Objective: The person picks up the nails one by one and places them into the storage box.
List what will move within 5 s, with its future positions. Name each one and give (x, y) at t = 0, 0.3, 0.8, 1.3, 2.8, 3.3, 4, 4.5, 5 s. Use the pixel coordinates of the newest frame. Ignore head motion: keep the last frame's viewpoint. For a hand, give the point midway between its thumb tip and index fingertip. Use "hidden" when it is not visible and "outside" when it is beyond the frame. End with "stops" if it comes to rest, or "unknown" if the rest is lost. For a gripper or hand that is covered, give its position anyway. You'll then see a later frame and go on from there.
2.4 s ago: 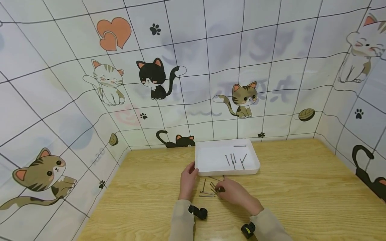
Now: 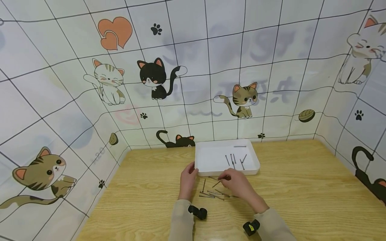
metal nail: (217, 184) (227, 172) (227, 158) (222, 155) (221, 164) (221, 164) (225, 163) (229, 163) (234, 159)
right hand: (223, 180) (225, 174) (226, 161) (223, 156) (223, 166) (224, 167) (228, 165) (232, 163) (240, 151)

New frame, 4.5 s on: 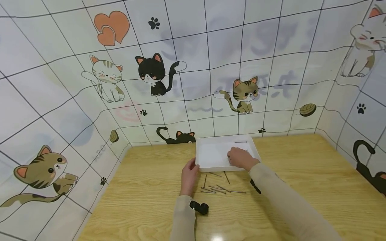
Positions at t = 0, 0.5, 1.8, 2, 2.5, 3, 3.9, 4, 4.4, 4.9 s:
metal nail: (238, 192) (238, 192) hidden hidden (233, 193) (233, 195) (238, 192) (238, 193) (240, 191) (241, 184)
right hand: (232, 159) (241, 147) (231, 186) (233, 189) (235, 193) (239, 197) (242, 195) (243, 195) (244, 193) (243, 185)

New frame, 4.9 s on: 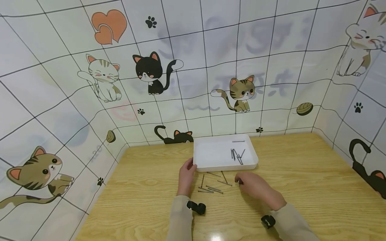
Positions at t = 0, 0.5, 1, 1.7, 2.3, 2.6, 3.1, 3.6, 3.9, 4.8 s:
metal nail: (239, 183) (241, 175) (243, 168) (237, 150) (226, 144) (224, 150) (225, 157) stops
right hand: (240, 184) (242, 177) (243, 170) (236, 152) (226, 147) (225, 151) (226, 154) (227, 154) (227, 154) (225, 150)

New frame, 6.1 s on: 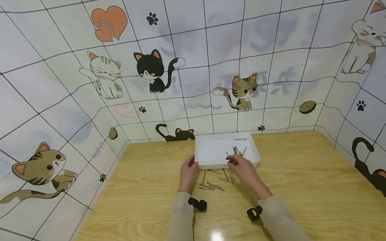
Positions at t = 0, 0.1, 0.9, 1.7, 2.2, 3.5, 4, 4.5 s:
metal nail: (226, 180) (226, 180) (226, 180) (226, 180) (225, 180) (237, 179) (238, 173) (238, 158)
right hand: (229, 161) (230, 162) (231, 169) (230, 178) (231, 182) (236, 178) (239, 173) (237, 160)

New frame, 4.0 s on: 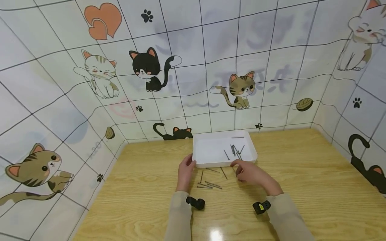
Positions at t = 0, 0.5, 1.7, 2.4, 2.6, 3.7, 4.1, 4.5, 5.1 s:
metal nail: (235, 171) (235, 156) (228, 143) (227, 146) (226, 147) hidden hidden hidden (230, 150)
right hand: (237, 171) (235, 159) (230, 143) (229, 146) (229, 147) (225, 143) (226, 144) (225, 149) (226, 156)

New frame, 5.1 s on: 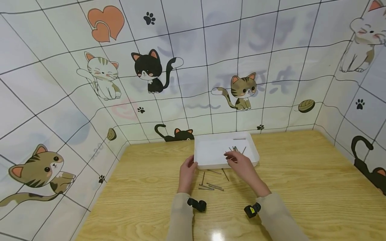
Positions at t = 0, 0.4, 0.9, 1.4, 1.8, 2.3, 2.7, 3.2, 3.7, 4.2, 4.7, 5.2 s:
metal nail: (226, 175) (226, 175) (226, 175) (224, 173) (221, 174) (220, 176) (219, 178) (221, 175) (221, 177) (220, 179) (224, 180) (225, 180)
right hand: (228, 157) (228, 162) (226, 171) (224, 177) (222, 182) (221, 185) (223, 187) (222, 178) (222, 181) (222, 183) (226, 182) (227, 183)

